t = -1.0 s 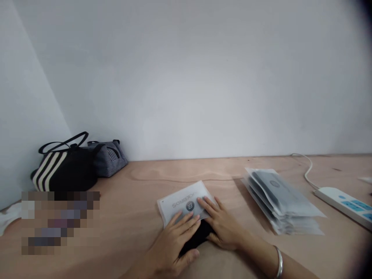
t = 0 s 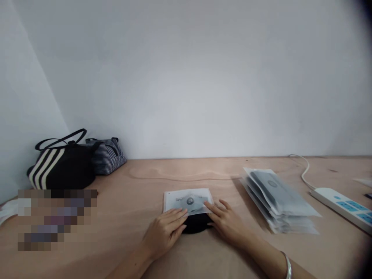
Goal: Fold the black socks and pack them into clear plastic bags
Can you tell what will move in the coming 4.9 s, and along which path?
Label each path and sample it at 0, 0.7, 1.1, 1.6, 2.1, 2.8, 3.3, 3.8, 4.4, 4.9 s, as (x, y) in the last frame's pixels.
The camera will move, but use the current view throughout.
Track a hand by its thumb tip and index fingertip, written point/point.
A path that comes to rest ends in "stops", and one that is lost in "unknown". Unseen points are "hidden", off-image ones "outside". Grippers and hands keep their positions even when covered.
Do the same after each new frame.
folded black socks: (195, 221) (193, 216) (195, 211) (191, 217) (195, 216) (195, 217) (197, 203) hidden hidden hidden
frosted plastic bag with logo: (189, 207) (191, 211) (192, 208) (192, 211) (195, 212) (194, 212) (196, 201) (278, 188) (274, 186) (274, 186)
left hand: (183, 226)/(192, 217) (176, 231)/(181, 227) (159, 229)/(168, 231) (166, 229)/(169, 235) (179, 228)/(186, 203) (192, 216)/(193, 201) (160, 200)/(165, 198) (168, 202)/(170, 201) (184, 220)/(178, 203) (184, 220)/(175, 203)
right hand: (209, 223)/(203, 212) (213, 221)/(212, 217) (167, 238)/(169, 234) (201, 233)/(203, 240) (209, 235)/(204, 207) (196, 245)/(192, 201) (202, 219)/(185, 202) (259, 178)/(257, 167) (201, 224)/(203, 203) unknown

